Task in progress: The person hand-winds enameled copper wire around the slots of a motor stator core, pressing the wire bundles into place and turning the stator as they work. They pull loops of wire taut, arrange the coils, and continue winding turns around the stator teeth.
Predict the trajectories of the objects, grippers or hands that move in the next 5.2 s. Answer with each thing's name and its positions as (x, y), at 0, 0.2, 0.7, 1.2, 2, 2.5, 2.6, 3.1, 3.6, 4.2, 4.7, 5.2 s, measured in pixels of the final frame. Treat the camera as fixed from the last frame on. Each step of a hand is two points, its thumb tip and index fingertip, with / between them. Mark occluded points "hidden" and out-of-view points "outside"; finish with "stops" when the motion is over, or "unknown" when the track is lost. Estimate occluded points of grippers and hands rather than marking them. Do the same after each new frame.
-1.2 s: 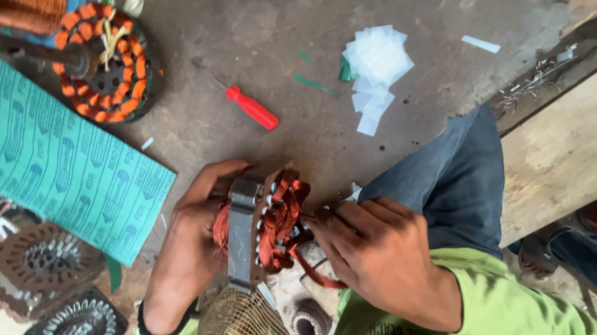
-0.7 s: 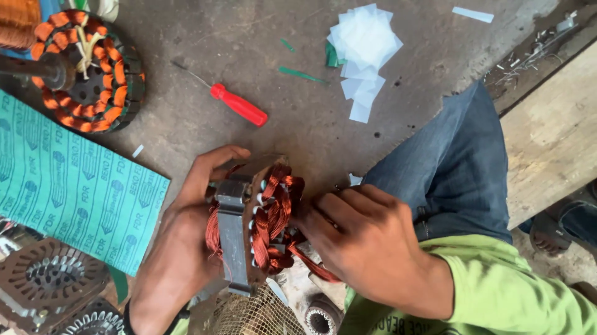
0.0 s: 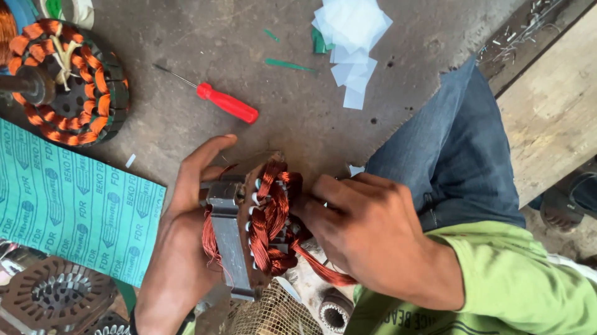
motor stator with copper windings: (248, 229) (248, 230) (258, 219) (258, 216) (256, 224) (256, 224) (256, 224) (254, 216) (225, 259) (230, 247) stops
left hand: (258, 249)/(260, 203) (254, 247)/(254, 213) (225, 250)/(224, 194) (224, 240)/(215, 211) (247, 242)/(235, 225) (250, 242)/(241, 227) (253, 242)/(237, 225) (248, 225)/(255, 211) (199, 241)/(188, 222) (223, 248)/(222, 244) (230, 243)/(219, 240) (230, 243)/(219, 239)
right hand: (318, 231)/(306, 211) (318, 227)/(308, 211) (331, 228)/(320, 210) (296, 245)/(279, 225) (323, 220)/(322, 200) (314, 224)/(306, 207) (307, 220)/(300, 206) (236, 288)/(223, 263) (270, 294)/(253, 278) (229, 163)/(262, 182) (219, 235)/(211, 188) (273, 222)/(268, 210)

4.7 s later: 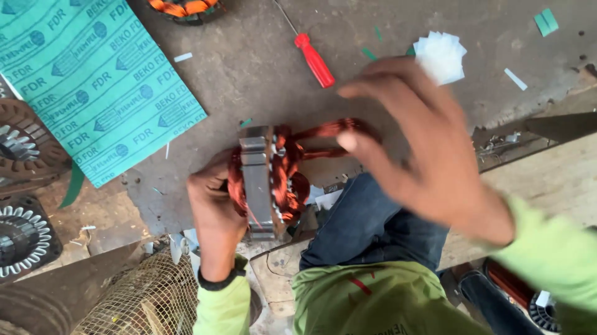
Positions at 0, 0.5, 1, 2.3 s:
motor stator with copper windings: (266, 181) (268, 179) (269, 179) (275, 173)
right hand: (341, 137)/(348, 98) (327, 169)/(334, 154) (341, 112)/(373, 131) (357, 147)/(345, 103)

